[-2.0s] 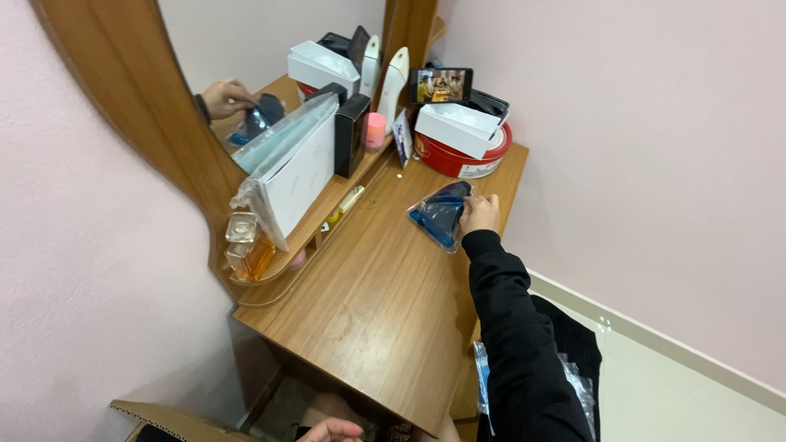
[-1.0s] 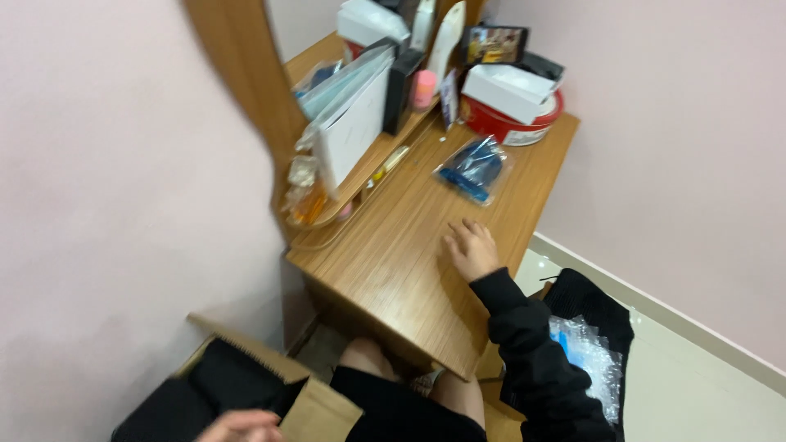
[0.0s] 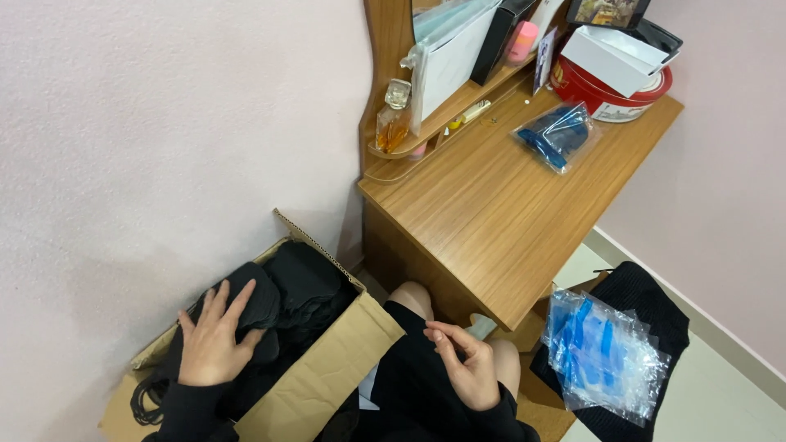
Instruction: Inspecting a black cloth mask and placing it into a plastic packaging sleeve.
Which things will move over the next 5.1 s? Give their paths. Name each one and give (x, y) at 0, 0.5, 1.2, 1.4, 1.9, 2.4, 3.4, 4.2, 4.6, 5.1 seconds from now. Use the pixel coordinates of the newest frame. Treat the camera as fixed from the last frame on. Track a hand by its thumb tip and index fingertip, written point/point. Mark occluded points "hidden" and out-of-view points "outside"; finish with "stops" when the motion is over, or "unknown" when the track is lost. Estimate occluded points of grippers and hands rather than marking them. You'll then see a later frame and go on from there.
stack of black cloth masks: (243, 298) (211, 282) (501, 273) (510, 270) (506, 268) (510, 265) (476, 262) (477, 264) (474, 265) (469, 265)
left hand: (261, 332)/(251, 278) (218, 315)/(198, 272) (483, 301)/(511, 249) (497, 308)/(530, 240) (483, 282)/(527, 255) (492, 283)/(498, 268) (479, 273)/(477, 263) (482, 277)/(478, 264) stops
right hand: (436, 335)/(427, 324) (435, 335)/(420, 328) (506, 289)/(522, 267) (503, 287)/(519, 268) (504, 285)/(517, 265) (534, 268)/(529, 251) (499, 280)/(520, 267) (500, 279)/(521, 269) (497, 281)/(514, 271) (506, 277)/(510, 275)

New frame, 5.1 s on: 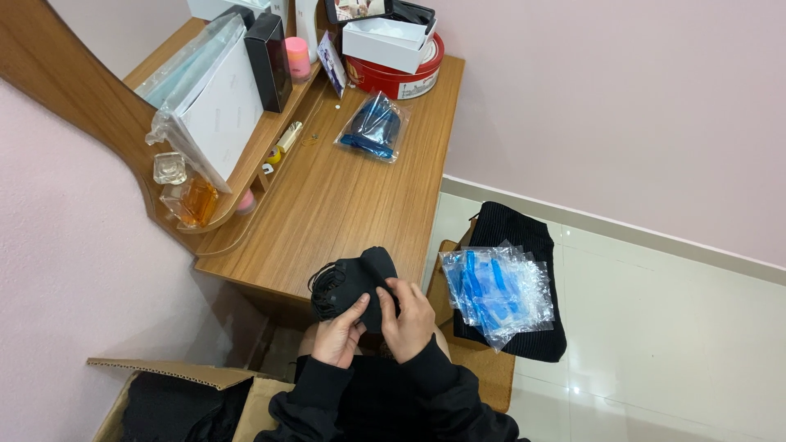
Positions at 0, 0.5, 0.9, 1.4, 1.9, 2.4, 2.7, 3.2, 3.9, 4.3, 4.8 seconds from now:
stack of black cloth masks: (349, 292) (316, 297) (285, 298) (333, 291) (336, 293) (338, 294) (339, 294) (333, 295) (288, 298) (327, 291) (332, 289)
black cloth mask: (371, 275) (374, 275) (374, 277) (386, 275) (388, 273) (392, 261) (392, 261) (392, 261) hidden hidden hidden
black cloth mask: hidden hidden hidden hidden hidden hidden hidden (358, 283) (376, 273) (383, 275) (386, 274)
left hand: (366, 300)/(363, 288) (333, 304)/(324, 290) (295, 309)/(282, 294) (343, 302)/(333, 289) (347, 304)/(336, 289) (349, 304)/(340, 290) (351, 306)/(343, 291) (352, 305)/(345, 290) (299, 308)/(284, 296) (339, 302)/(325, 289) (344, 300)/(333, 288)
right hand: (382, 290)/(385, 285) (399, 277)/(398, 272) (394, 275)/(399, 268) (396, 280)/(403, 259) (396, 278)/(400, 264) (368, 287)/(374, 270) (369, 287)/(377, 265) (376, 285)/(380, 284) (397, 268)/(398, 270) (399, 275)/(403, 259) (398, 277)/(402, 259)

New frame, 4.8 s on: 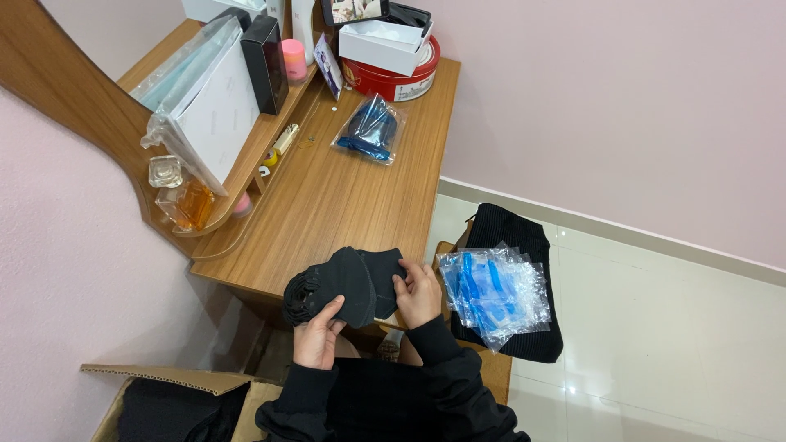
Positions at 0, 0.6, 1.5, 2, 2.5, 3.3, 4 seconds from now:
stack of black cloth masks: (330, 290) (331, 291) (330, 292) (327, 295) (314, 310) (320, 300) (326, 299)
black cloth mask: hidden hidden (350, 278) (352, 279) (350, 280) (378, 276) (381, 274)
left hand: (342, 301)/(331, 289) (343, 301)/(333, 290) (345, 301)/(336, 292) (345, 302)/(337, 293) (330, 312)/(322, 299) (330, 312)/(316, 301) (338, 311)/(328, 302)
right hand: (396, 277)/(400, 260) (372, 279)/(371, 269) (362, 281)/(366, 266) (360, 284)/(361, 283) (382, 283)/(383, 279) (398, 275)/(398, 264) (396, 276)/(395, 263)

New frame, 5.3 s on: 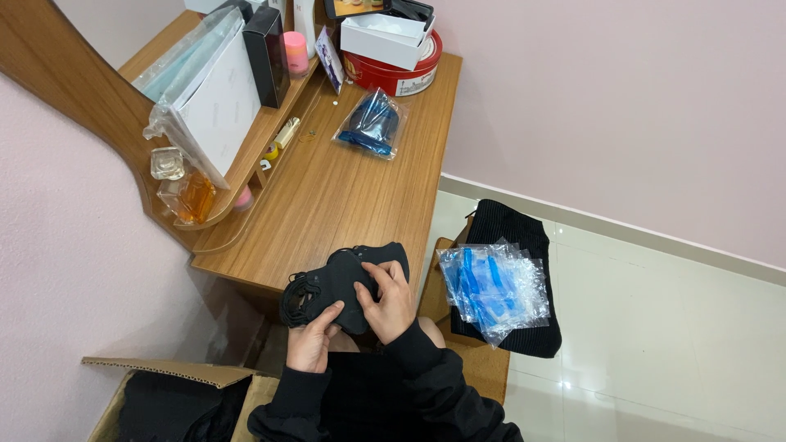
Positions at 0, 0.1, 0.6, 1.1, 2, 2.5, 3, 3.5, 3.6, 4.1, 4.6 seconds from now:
stack of black cloth masks: (327, 293) (327, 293) (327, 294) (323, 297) (279, 298) (317, 297) (328, 296) stops
black cloth mask: hidden hidden (348, 278) (349, 275) (371, 258) (378, 269) (383, 267) (388, 255) stops
left hand: (342, 306)/(332, 295) (342, 306)/(333, 294) (343, 305)/(331, 291) (342, 306)/(335, 297) (292, 308)/(278, 297) (329, 309)/(314, 297) (341, 308)/(325, 293) (343, 308)/(328, 294) stops
right hand: (358, 282)/(363, 264) (358, 282)/(363, 264) (355, 286)/(361, 270) (353, 292)/(357, 286) (387, 260)/(386, 257) (387, 274)/(402, 258) (387, 274)/(399, 266) (382, 275)/(384, 269) (374, 279)/(375, 271) (362, 283)/(367, 266) (358, 289)/(362, 286)

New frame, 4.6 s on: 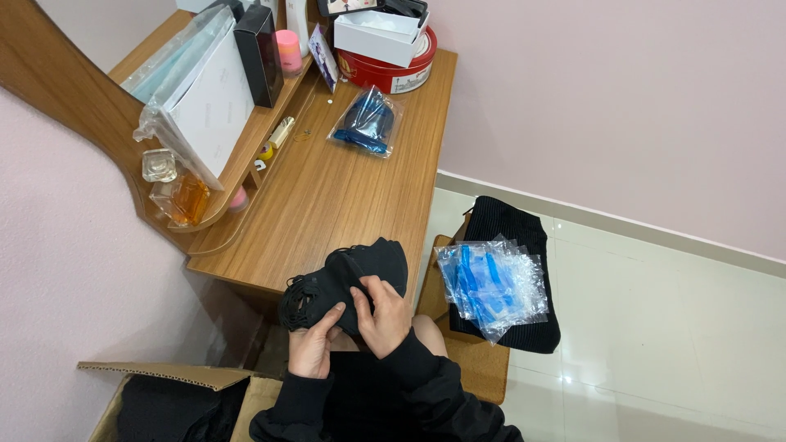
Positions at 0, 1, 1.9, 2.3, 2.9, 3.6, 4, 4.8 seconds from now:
stack of black cloth masks: (322, 298) (287, 302) (327, 299) (328, 299) (328, 299) (324, 299) (322, 301) (299, 299)
black cloth mask: (348, 276) (372, 266) (377, 271) (378, 270) (385, 259) (385, 259) (385, 259) hidden
black cloth mask: hidden hidden hidden hidden hidden (349, 283) (349, 283) (367, 257)
left hand: (342, 308)/(330, 295) (300, 314)/(284, 303) (340, 310)/(325, 297) (341, 310)/(325, 295) (341, 309)/(326, 294) (342, 308)/(329, 297) (344, 309)/(330, 292) (311, 308)/(298, 299)
right hand: (354, 290)/(358, 287) (388, 266)/(390, 261) (389, 273)/(395, 253) (390, 273)/(394, 253) (373, 284)/(371, 274) (360, 294)/(361, 287) (364, 292)/(366, 290) (389, 261)/(391, 260)

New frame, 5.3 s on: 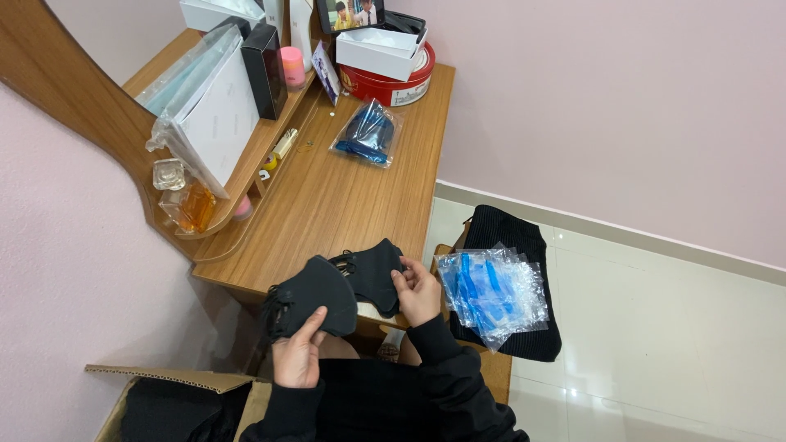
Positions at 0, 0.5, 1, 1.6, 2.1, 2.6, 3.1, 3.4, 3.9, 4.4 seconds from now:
stack of black cloth masks: (312, 302) (331, 303) (330, 303) (331, 304) (329, 304) (326, 305) (310, 313) (296, 307) (312, 310) (323, 313)
black cloth mask: (376, 273) (381, 271) (381, 271) (387, 261) (387, 261) (387, 261) (387, 261) hidden hidden hidden
black cloth mask: hidden hidden hidden hidden (348, 285) (351, 284) (352, 279) (369, 263) (372, 273) (373, 271)
left hand: (324, 312)/(305, 300) (344, 313)/(329, 300) (344, 313)/(330, 299) (345, 312)/(332, 300) (346, 312)/(334, 304) (349, 314)/(336, 297) (331, 316)/(320, 306) (312, 318)/(297, 308) (324, 321)/(306, 306) (337, 328)/(319, 308)
right hand: (395, 272)/(398, 259) (393, 277)/(393, 263) (392, 277)/(392, 262) (367, 291)/(368, 277) (358, 300)/(361, 297) (367, 296)/(371, 292) (380, 289)/(384, 284) (388, 270)/(390, 265) (389, 278)/(395, 258) (388, 277)/(386, 265)

